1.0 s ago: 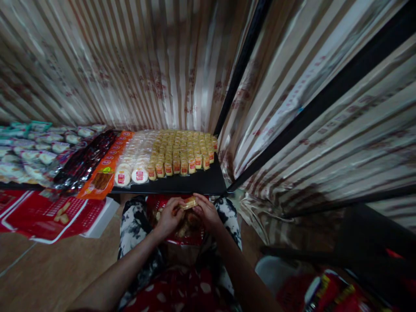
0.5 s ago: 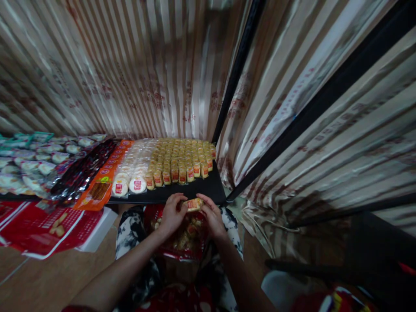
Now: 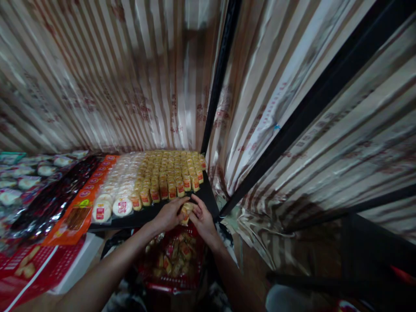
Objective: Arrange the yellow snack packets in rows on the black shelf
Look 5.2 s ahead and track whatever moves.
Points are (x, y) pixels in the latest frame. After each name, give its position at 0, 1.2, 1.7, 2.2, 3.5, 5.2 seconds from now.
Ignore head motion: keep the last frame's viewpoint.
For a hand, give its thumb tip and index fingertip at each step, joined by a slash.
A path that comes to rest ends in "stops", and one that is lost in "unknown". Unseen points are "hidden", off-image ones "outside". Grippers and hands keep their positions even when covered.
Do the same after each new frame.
yellow snack packet: (187, 210) (205, 162) (207, 162) hidden (205, 166) (205, 166)
left hand: (185, 215)/(191, 199) (205, 163)/(207, 159) (206, 161)/(209, 160) (207, 163)/(210, 165) (198, 201)/(204, 201) unknown
right hand: (189, 211)/(191, 196) (199, 179)/(202, 173) (199, 179)/(202, 174) (199, 179)/(202, 173) (203, 180)/(207, 173) unknown

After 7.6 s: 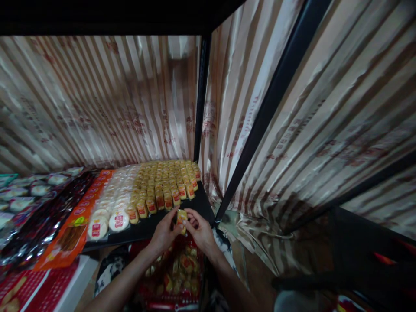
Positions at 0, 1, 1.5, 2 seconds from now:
yellow snack packet: (182, 218) (197, 173) (198, 178) (199, 180)
left hand: (180, 225)/(179, 209) (196, 171)/(197, 165) (197, 175)/(199, 171) (200, 173)/(203, 175)
right hand: (184, 222)/(184, 212) (190, 191)/(194, 184) stops

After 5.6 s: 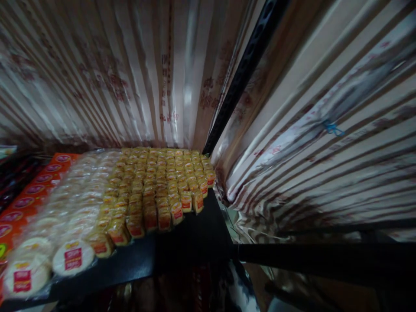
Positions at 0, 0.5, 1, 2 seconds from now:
yellow snack packet: hidden hidden outside (215, 188)

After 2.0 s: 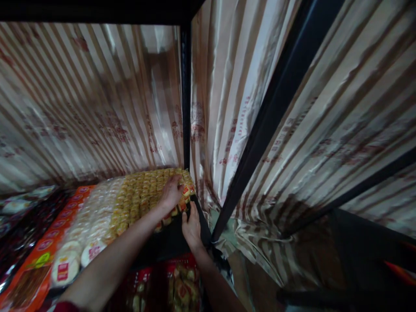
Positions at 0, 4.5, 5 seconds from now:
right hand: (186, 213)/(190, 202) (148, 303)/(150, 308) (156, 289)/(158, 293)

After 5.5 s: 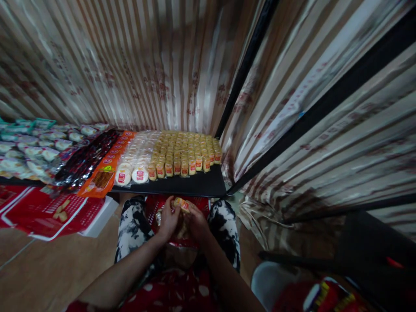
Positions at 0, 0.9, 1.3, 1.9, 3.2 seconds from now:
yellow snack packet: (181, 205) (202, 169) (216, 161) (221, 160) (220, 161)
left hand: (177, 205)/(174, 197) (203, 171)/(204, 162) (214, 161)/(218, 153) (221, 158)/(223, 156) (217, 172)/(223, 170)

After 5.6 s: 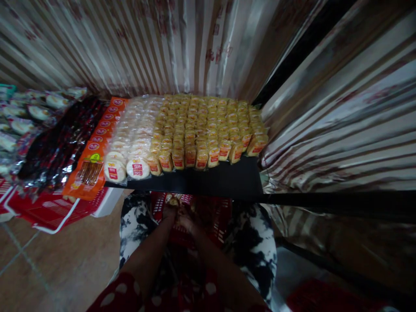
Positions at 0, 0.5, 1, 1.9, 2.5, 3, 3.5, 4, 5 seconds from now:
yellow snack packet: hidden hidden (186, 215) (208, 228) (220, 227) (229, 202) (253, 162) (254, 149) (250, 149)

